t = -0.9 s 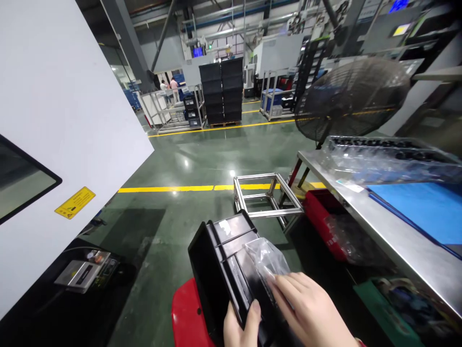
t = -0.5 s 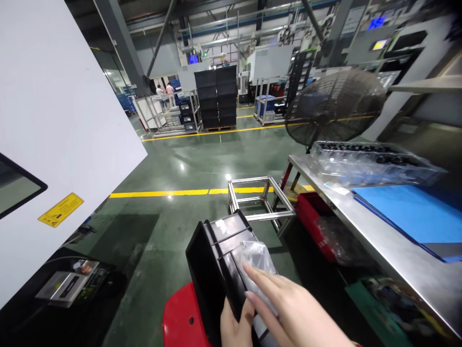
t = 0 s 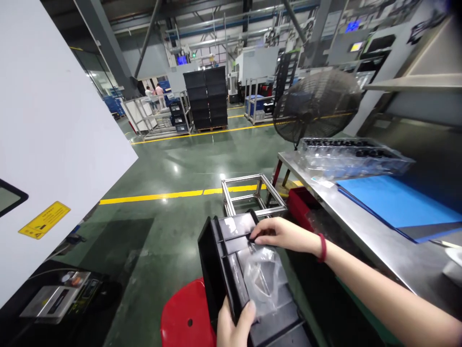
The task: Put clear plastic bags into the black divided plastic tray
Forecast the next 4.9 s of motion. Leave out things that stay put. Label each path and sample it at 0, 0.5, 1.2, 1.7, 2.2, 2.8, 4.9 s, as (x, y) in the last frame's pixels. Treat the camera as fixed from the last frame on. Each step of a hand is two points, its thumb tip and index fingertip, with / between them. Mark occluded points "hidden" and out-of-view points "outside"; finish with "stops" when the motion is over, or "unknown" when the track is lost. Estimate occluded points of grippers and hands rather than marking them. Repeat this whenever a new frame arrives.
black plastic tray: (247, 280) (257, 291) (266, 304) (267, 303) (259, 299) (251, 290) (252, 293)
clear plastic bag: (263, 277) (266, 288) (281, 310) (297, 330) (292, 324) (280, 302) (289, 304)
left hand: (247, 299)/(238, 290) (250, 293)/(236, 279) (270, 338)/(248, 297) (273, 326)/(252, 298) (237, 305)/(239, 296) (227, 301)/(227, 297) (233, 298)/(234, 293)
right hand: (255, 239)/(251, 238) (258, 257)/(254, 254) (267, 260)/(272, 268) (283, 278)/(275, 290) (275, 266)/(274, 273) (286, 295)/(283, 262) (327, 269)/(321, 264)

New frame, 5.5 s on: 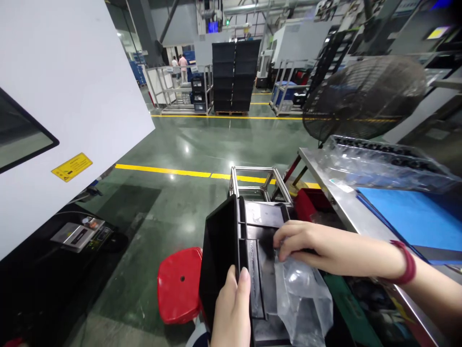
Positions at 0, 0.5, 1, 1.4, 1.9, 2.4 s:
black plastic tray: (254, 270) (255, 269) (259, 267) (263, 264) (261, 263) (260, 262)
clear plastic bag: (303, 299) (295, 300) (291, 293) (292, 291) (297, 297) (295, 303)
right hand: (290, 251)/(282, 269) (289, 251)/(282, 260) (283, 249)/(284, 255) (288, 247)/(288, 254) (310, 252)/(311, 262) (303, 272)/(290, 263)

